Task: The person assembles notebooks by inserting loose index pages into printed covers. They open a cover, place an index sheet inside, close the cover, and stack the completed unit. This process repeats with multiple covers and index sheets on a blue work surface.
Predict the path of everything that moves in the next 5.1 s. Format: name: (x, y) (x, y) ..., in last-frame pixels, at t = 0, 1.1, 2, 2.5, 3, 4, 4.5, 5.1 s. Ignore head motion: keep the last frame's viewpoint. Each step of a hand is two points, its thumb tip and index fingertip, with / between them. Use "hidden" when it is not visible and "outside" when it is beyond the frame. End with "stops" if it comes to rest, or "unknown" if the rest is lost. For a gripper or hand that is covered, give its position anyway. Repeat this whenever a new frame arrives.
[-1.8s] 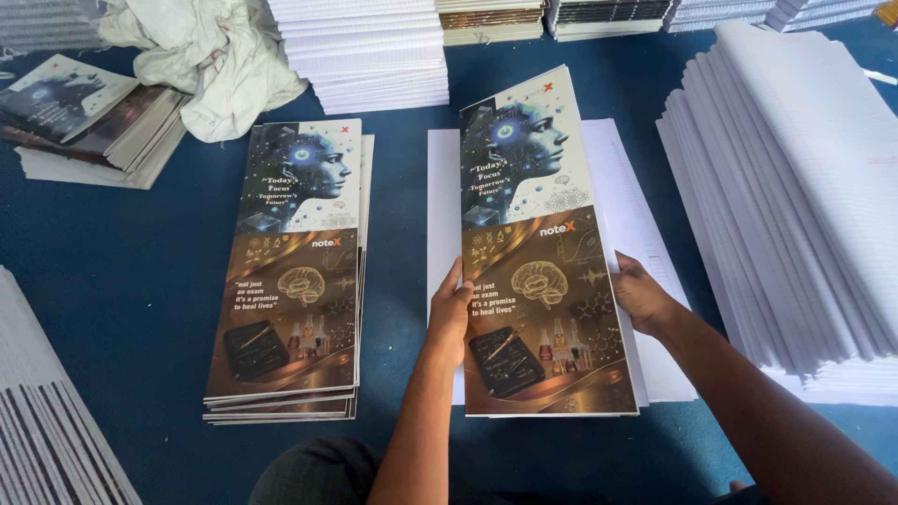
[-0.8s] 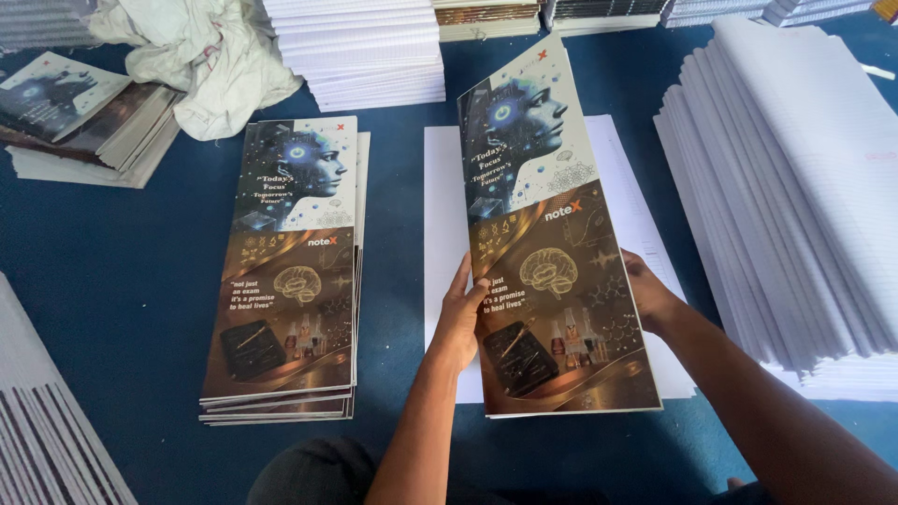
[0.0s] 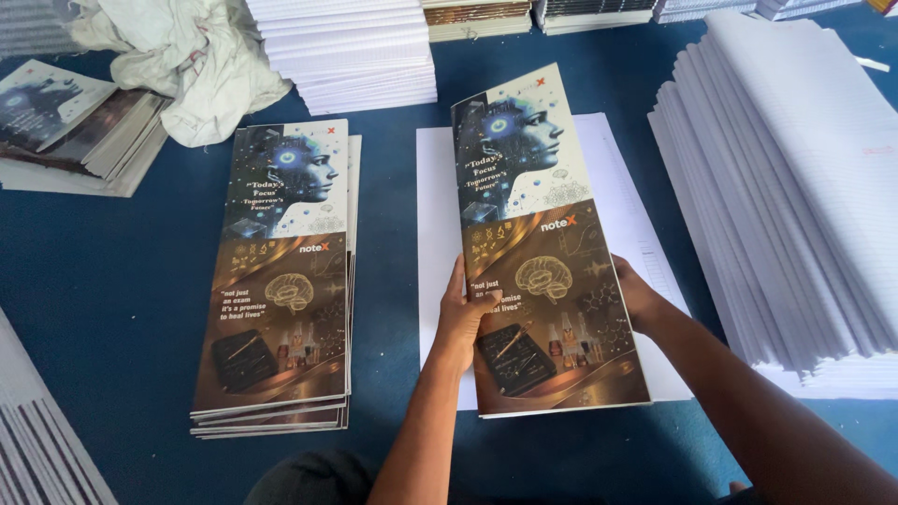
notebook with printed brown and blue cover: (539, 241) (539, 260) (519, 245) (402, 221) (145, 223) outside outside outside
left hand: (504, 296)/(469, 254) (502, 299)/(480, 275) (476, 297)/(468, 269) (334, 297)/(330, 265) outside/(1, 311) outside outside outside
right hand: (581, 279)/(572, 263) (578, 299)/(575, 303) (567, 286)/(566, 270) (463, 276)/(458, 249) (201, 302)/(202, 262) outside outside outside

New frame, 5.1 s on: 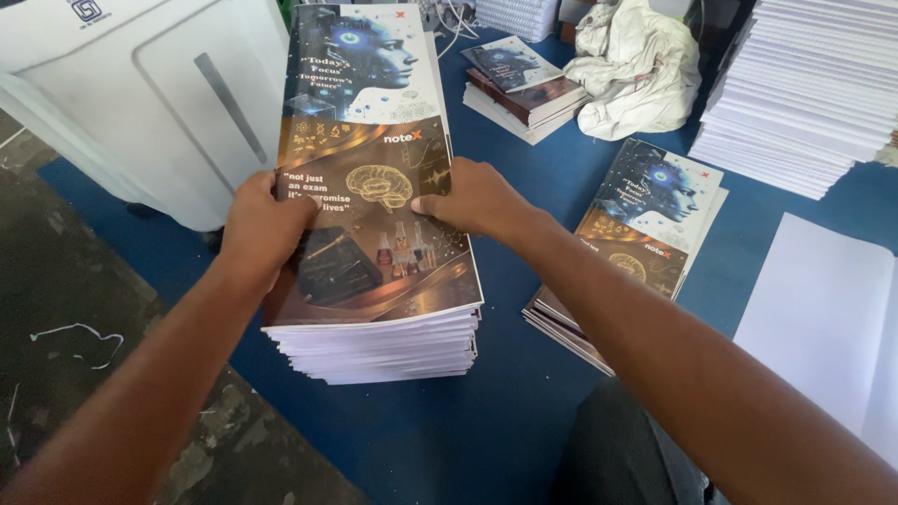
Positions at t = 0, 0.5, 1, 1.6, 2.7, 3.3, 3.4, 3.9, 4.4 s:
white creased index sheet: (849, 344) (849, 344) (849, 344) (849, 344) (849, 344) (849, 344) (849, 344) (849, 344) outside
left hand: (312, 201)/(303, 185) (318, 200)/(281, 152) (360, 170)/(335, 131) (354, 183)/(329, 147) (503, 89)/(490, 95) (807, 246)/(785, 250) (812, 299)/(794, 300) (774, 390)/(739, 383) (778, 396)/(771, 404)
right hand: (416, 208)/(437, 187) (418, 210)/(447, 151) (420, 211)/(449, 155) (409, 215)/(440, 158) (573, 173)/(587, 152) (826, 319)/(819, 324) (845, 358)/(842, 361) (844, 494)/(863, 463) (836, 485)/(856, 452)

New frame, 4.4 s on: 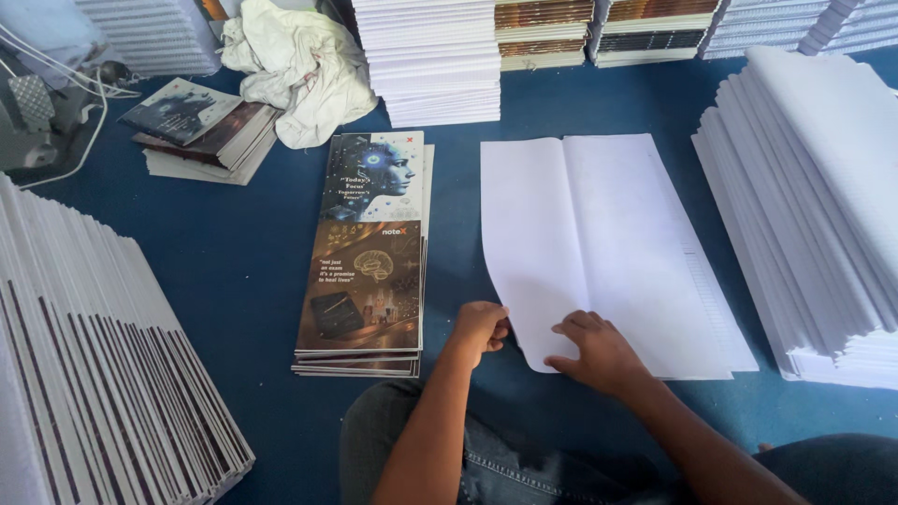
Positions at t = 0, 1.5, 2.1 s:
right hand: (552, 364)/(555, 327) (560, 318)/(567, 315) (791, 232)/(817, 208)

